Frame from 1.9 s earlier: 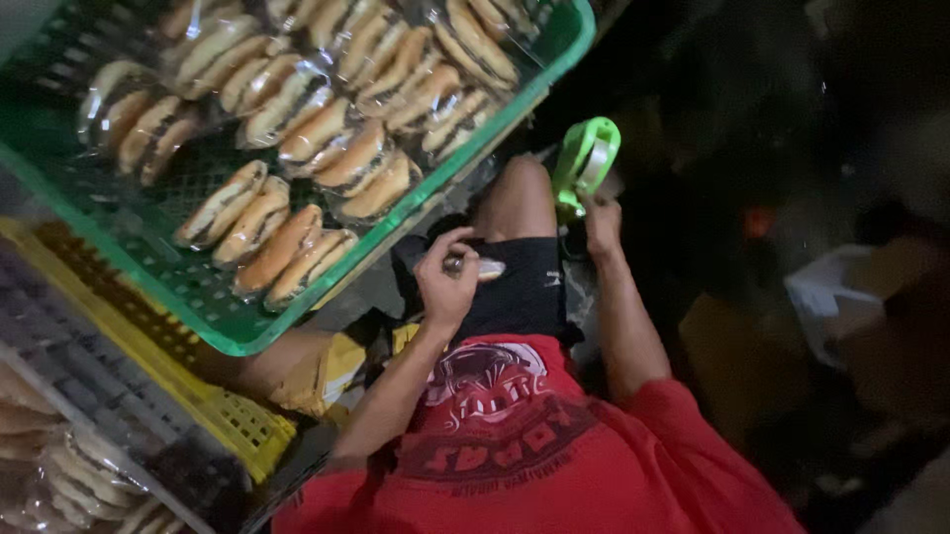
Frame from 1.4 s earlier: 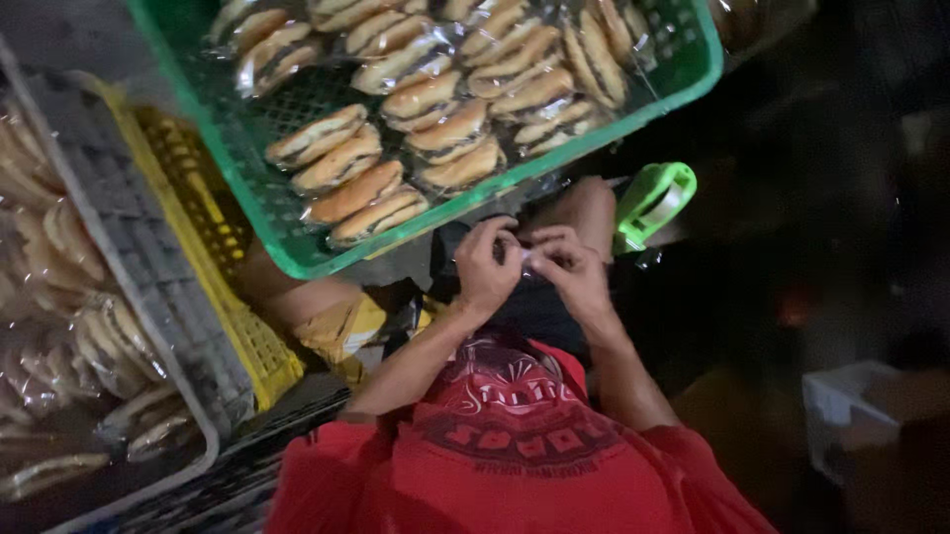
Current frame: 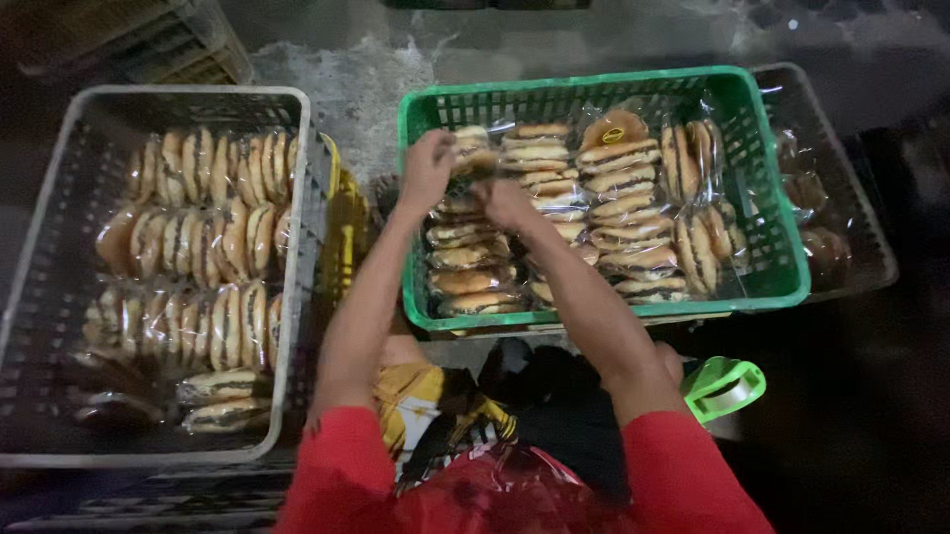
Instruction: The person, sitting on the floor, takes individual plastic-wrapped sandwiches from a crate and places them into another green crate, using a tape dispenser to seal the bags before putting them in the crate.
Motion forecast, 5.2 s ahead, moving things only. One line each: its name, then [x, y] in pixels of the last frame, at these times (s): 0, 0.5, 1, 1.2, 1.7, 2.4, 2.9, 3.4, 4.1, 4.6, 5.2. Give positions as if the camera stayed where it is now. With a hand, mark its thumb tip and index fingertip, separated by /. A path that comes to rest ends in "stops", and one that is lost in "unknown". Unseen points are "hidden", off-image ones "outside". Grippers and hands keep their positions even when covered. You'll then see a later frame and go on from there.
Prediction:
plastic-wrapped sandwich: [472, 168] [519, 306] [545, 364] [543, 363] [561, 372] [589, 364] [589, 393] [594, 393] [576, 352] [502, 145] [450, 174]
plastic-wrapped sandwich: [471, 139] [471, 139] [471, 139] [471, 139] [471, 139] [471, 139] [471, 139] [471, 139] [471, 139] [471, 139] [458, 120]
left hand: [453, 153]/[452, 144] [525, 311]/[508, 261] [546, 346]/[550, 321] [547, 337]/[539, 301] [567, 338]/[563, 329] [590, 346]/[586, 342] [595, 369]/[597, 352] [594, 366]/[602, 351] [573, 360]/[574, 320] [465, 200]/[469, 169] [459, 137]/[446, 112]
right hand: [475, 178]/[474, 183] [554, 273]/[543, 278] [562, 328]/[555, 335] [560, 341]/[559, 333] [577, 339]/[576, 338] [601, 354]/[605, 357] [706, 410]/[697, 417] [658, 416]/[659, 417] [580, 357]/[590, 344] [497, 175]/[515, 127] [479, 182]/[460, 156]

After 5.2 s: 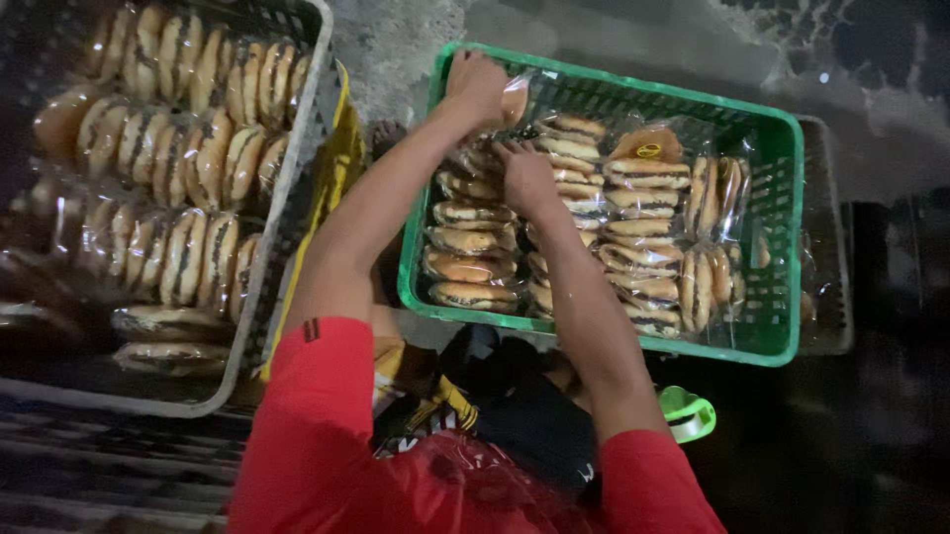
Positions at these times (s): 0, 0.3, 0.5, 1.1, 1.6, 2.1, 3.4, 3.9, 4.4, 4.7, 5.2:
plastic-wrapped sandwich: [505, 101] [476, 111] [523, 220] [538, 357] [545, 397] [548, 412] [580, 427] [581, 413] [577, 420] [547, 116] [517, 150]
left hand: [498, 119]/[491, 85] [482, 120]/[472, 60] [500, 225]/[476, 159] [545, 363]/[548, 322] [540, 356]/[552, 342] [564, 373]/[563, 352] [584, 407]/[592, 386] [577, 398]/[580, 376] [577, 383]/[608, 382] [533, 148]/[536, 99] [556, 287]/[551, 278]
right hand: [509, 177]/[495, 142] [500, 151]/[494, 147] [556, 197]/[522, 195] [582, 330]/[572, 332] [568, 380]/[566, 369] [575, 382]/[586, 383] [629, 451]/[623, 454] [588, 427]/[611, 412] [612, 350]/[609, 349] [655, 298]/[663, 295] [635, 349]/[628, 344]

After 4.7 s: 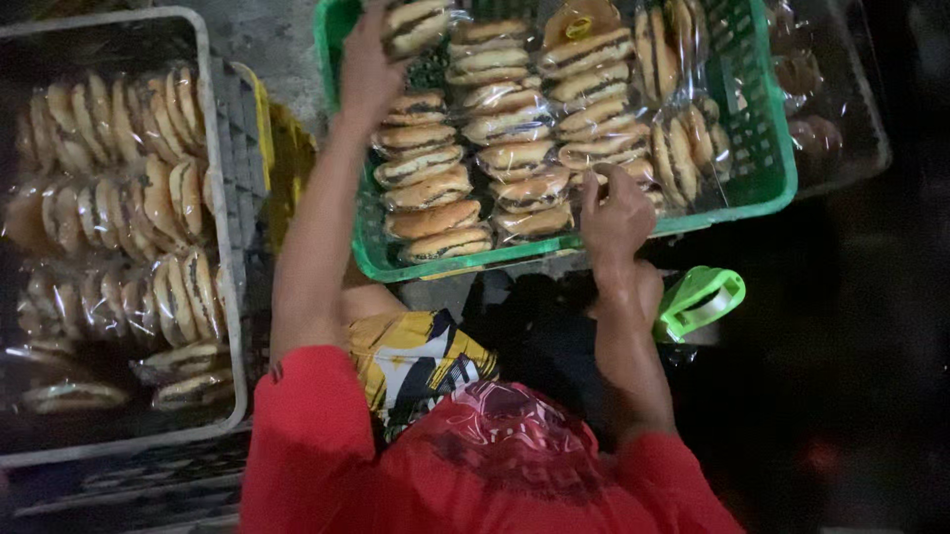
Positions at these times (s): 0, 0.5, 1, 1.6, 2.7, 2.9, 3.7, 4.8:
plastic-wrapped sandwich: [417, 27] [401, 70] stops
plastic-wrapped sandwich: [530, 188] [531, 187] [511, 281] [521, 314] [546, 302] [560, 299] [564, 318] [621, 246]
left hand: [422, 68]/[403, 15] [506, 201]/[499, 195] [519, 300]/[505, 247] [523, 312]/[529, 279] [549, 288]/[539, 273] [549, 280]/[546, 286] [551, 301]/[549, 283] [557, 197]/[534, 205]
right hand: [595, 170]/[605, 165] [591, 229]/[585, 227] [557, 259]/[549, 258] [548, 284]/[543, 286] [560, 287]/[559, 283] [575, 283]/[578, 291] [649, 342]/[649, 350] [629, 274]/[660, 230]

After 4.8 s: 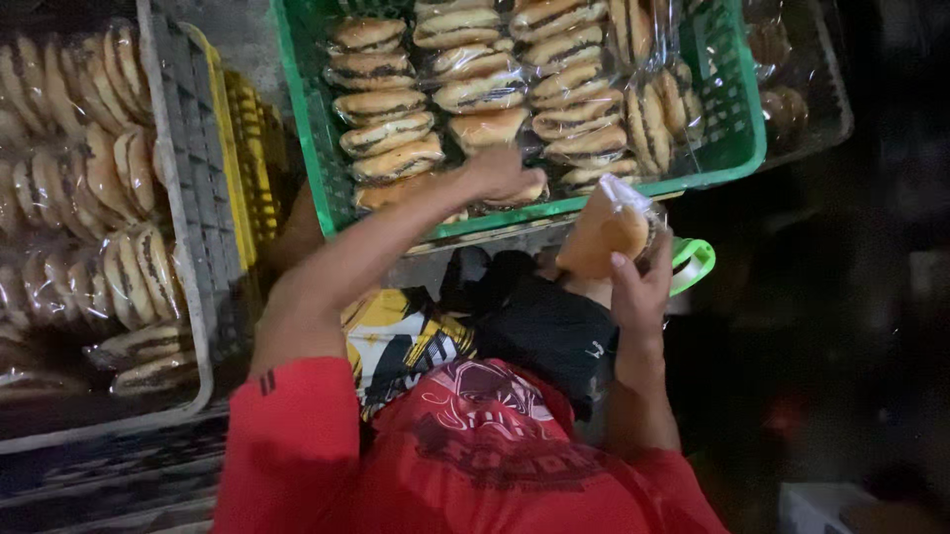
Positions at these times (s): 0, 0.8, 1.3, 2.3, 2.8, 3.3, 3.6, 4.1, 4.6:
plastic-wrapped sandwich: [609, 230] [554, 154] [542, 166] [517, 189] stops
plastic-wrapped sandwich: [517, 187] [459, 162] [518, 222] [510, 278] [513, 283] [518, 286] [523, 269] [539, 289] [554, 291]
left hand: [542, 181]/[518, 190] [450, 164]/[459, 119] [487, 211]/[495, 167] [510, 263]/[519, 242] [506, 236]/[512, 224] [525, 246]/[524, 239] [526, 254]/[519, 244] [534, 267]/[534, 246] [543, 277]/[549, 253]
right hand: [614, 259]/[645, 216] [569, 172]/[569, 128] [549, 191]/[530, 184] [532, 241]/[523, 248] [536, 249]/[533, 249] [540, 244]/[549, 243] [537, 251]/[536, 244] [659, 286]/[659, 287] [643, 311]/[637, 318]

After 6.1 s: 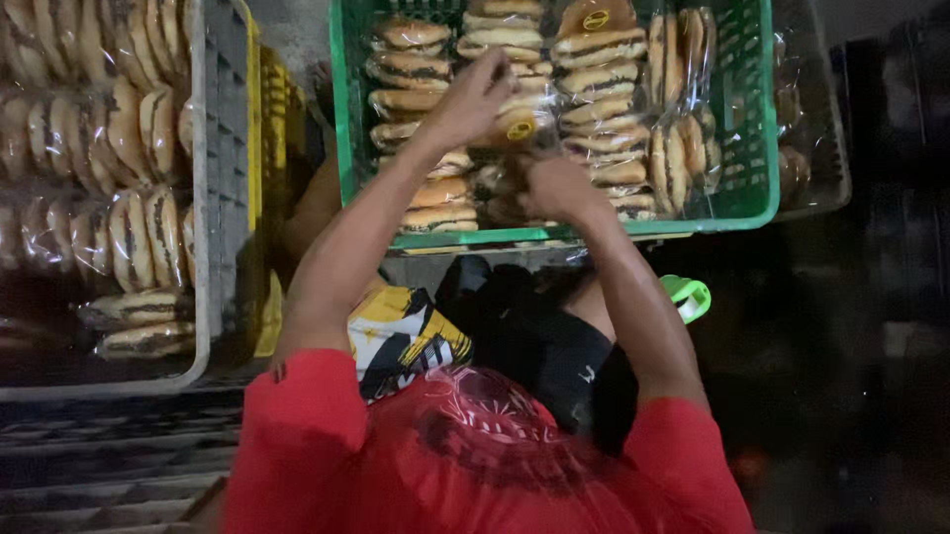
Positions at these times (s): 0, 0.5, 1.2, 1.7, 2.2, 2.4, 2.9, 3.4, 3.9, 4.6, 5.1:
plastic-wrapped sandwich: [512, 181] [520, 156] [520, 156] [520, 156] [520, 156] [520, 156] [520, 156] [520, 156] [520, 156] [520, 156] [529, 177]
plastic-wrapped sandwich: [518, 129] [509, 231] [504, 274] [515, 282] [536, 270] [553, 279] [564, 311] [562, 305] [569, 295] [566, 243] [529, 115]
left hand: [511, 92]/[508, 87] [527, 243]/[514, 188] [515, 268]/[511, 230] [520, 249]/[515, 236] [531, 255]/[525, 254] [545, 259]/[544, 256] [554, 288]/[562, 266] [551, 287]/[561, 269] [554, 288]/[561, 273] [573, 270]/[564, 227] [525, 200]/[512, 193]
right hand: [524, 202]/[527, 180] [553, 203]/[549, 202] [531, 255]/[526, 245] [535, 246]/[543, 244] [544, 256]/[547, 254] [560, 261]/[566, 274] [660, 316]/[671, 313] [646, 337]/[644, 343] [571, 310]/[577, 303] [571, 286]/[612, 258] [551, 151]/[545, 110]

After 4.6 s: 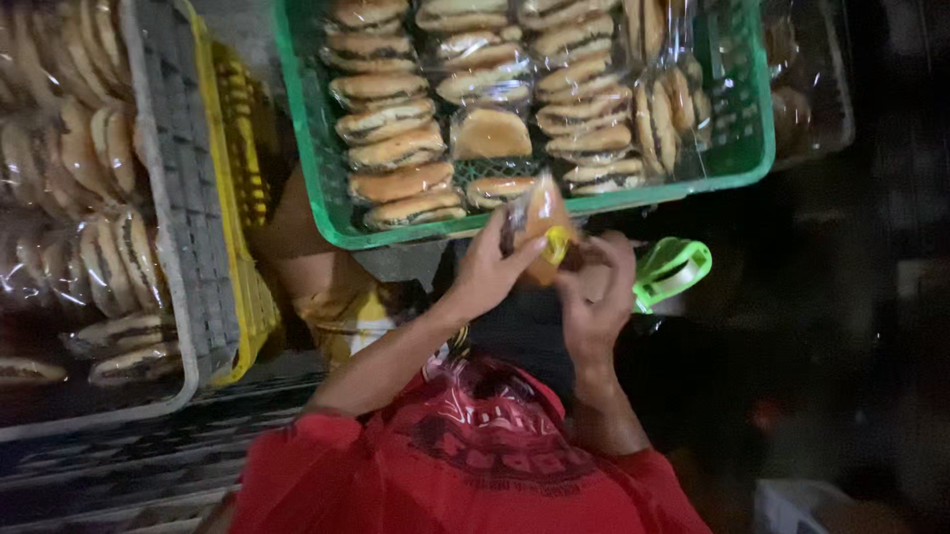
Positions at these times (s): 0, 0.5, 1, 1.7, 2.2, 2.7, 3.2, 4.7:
plastic-wrapped sandwich: [491, 133] [500, 159] [496, 149] stops
plastic-wrapped sandwich: [540, 230] [489, 94] [482, 127] [489, 111] stops
plastic-wrapped sandwich: [484, 83] [486, 79] [489, 75] [522, 245] [497, 251] [510, 271] [515, 263] [536, 269]
left hand: [552, 256]/[540, 210] [500, 183]/[486, 176] [470, 59]/[468, 55] [487, 265]/[493, 187] [507, 247]/[491, 194] [511, 221]/[513, 214] [509, 227]/[502, 211] [529, 251]/[528, 218]
right hand: [553, 272]/[591, 239] [520, 128]/[508, 85] [509, 119]/[500, 104] [553, 196]/[544, 200] [522, 227]/[515, 216] [528, 230]/[523, 234] [530, 236]/[533, 227] [600, 290]/[600, 285]

